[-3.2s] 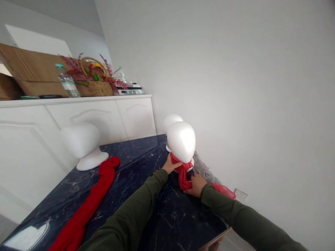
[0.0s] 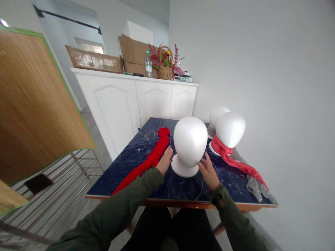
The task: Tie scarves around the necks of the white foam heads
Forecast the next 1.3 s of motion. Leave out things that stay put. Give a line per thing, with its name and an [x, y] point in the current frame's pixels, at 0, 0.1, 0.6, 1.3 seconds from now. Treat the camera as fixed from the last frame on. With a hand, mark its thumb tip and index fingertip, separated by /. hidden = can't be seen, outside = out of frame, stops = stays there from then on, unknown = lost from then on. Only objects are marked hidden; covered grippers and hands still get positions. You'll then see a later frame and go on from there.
bright red scarf: [152, 160] [152, 160] [155, 156] [125, 205]
left hand: [169, 148]/[170, 144] [165, 148]/[162, 143] [158, 159]/[152, 157] [136, 205]/[150, 201]
right hand: [200, 163]/[206, 153] [203, 171]/[209, 161] [206, 200]/[207, 186] [134, 242]/[134, 192]

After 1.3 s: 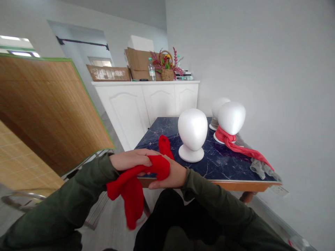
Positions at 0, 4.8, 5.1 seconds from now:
bright red scarf: [144, 171] [192, 162] [190, 163]
right hand: [152, 189]/[149, 161] [193, 159]/[191, 159] [190, 161]/[189, 161]

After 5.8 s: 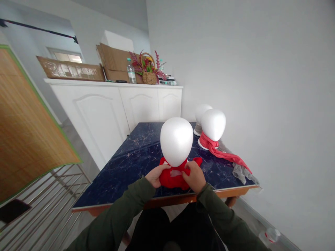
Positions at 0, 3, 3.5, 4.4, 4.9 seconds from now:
bright red scarf: [175, 178] [183, 162] [259, 159] [227, 169] [222, 170]
white foam head: [176, 143] [181, 142] [287, 120] [232, 147] [226, 146]
left hand: [172, 168]/[173, 166] [180, 153]/[180, 148] unknown
right hand: [185, 173]/[184, 170] [183, 169]/[189, 154] [268, 155]/[266, 136] [232, 172]/[231, 157] [227, 175]/[226, 158]

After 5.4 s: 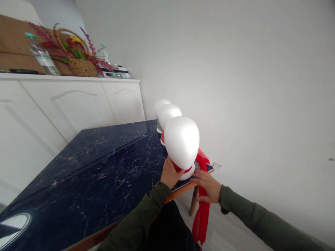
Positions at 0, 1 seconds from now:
right hand: [198, 199]/[192, 179] [195, 166]/[196, 158]

